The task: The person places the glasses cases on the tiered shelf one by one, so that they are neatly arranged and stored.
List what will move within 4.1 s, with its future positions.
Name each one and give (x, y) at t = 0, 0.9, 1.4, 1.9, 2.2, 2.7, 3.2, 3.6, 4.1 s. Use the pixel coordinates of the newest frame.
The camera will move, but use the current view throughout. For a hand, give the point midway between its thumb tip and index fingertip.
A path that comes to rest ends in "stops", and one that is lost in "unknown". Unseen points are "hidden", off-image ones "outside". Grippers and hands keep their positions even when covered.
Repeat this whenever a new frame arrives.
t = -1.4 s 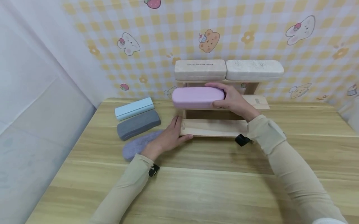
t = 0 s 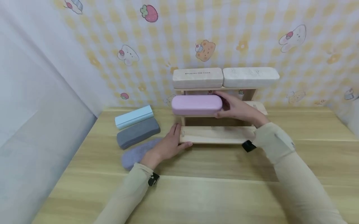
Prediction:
left hand: (184, 132) (184, 133) (184, 132) (184, 132) (184, 131) (183, 132) (160, 132) (118, 122) (113, 118)
right hand: (212, 101) (278, 113) (265, 128) (253, 130) stops

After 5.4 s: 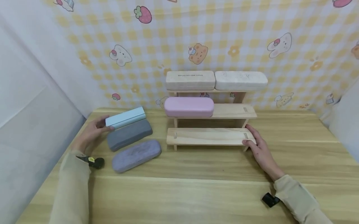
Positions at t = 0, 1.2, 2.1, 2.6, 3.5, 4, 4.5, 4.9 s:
light blue glasses case: (126, 118) (127, 118) (126, 117) (123, 115) (118, 113) (124, 109) (134, 105) (153, 111)
left hand: (108, 121) (111, 121) (110, 122) (106, 121) (99, 119) (100, 115) (109, 111) (126, 114)

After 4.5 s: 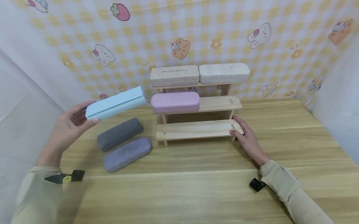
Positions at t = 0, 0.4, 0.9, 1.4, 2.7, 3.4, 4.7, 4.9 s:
light blue glasses case: (116, 104) (134, 109) (150, 106) (175, 103) (228, 101) (230, 101) (226, 101) (225, 102)
left hand: (93, 112) (110, 114) (125, 109) (147, 105) (205, 100) (210, 99) (207, 101) (207, 101)

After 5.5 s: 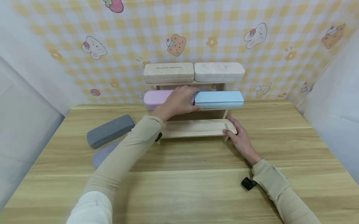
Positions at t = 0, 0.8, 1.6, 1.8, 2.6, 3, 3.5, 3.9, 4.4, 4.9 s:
left hand: (200, 100) (199, 100) (199, 102) (199, 101) (198, 102) (175, 114) (101, 118) (88, 127) (86, 133) (93, 138)

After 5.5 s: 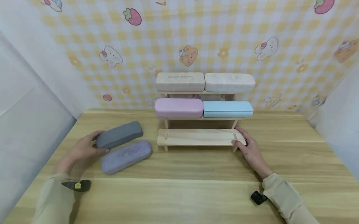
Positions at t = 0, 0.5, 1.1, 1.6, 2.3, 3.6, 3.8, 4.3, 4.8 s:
dark gray glasses case: (119, 136) (119, 137) (120, 135) (120, 131) (132, 131) (156, 135) (161, 137) (171, 139) (174, 135)
left hand: (104, 142) (103, 142) (104, 140) (102, 136) (113, 135) (137, 137) (143, 139) (154, 139) (158, 135)

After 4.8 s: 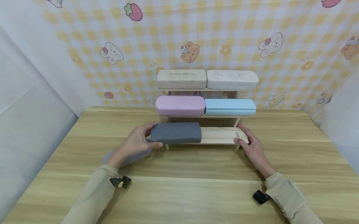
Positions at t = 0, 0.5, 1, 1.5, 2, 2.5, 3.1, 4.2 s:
left hand: (159, 133) (160, 133) (159, 133) (161, 129) (156, 129) (121, 136) (114, 161) (113, 162)

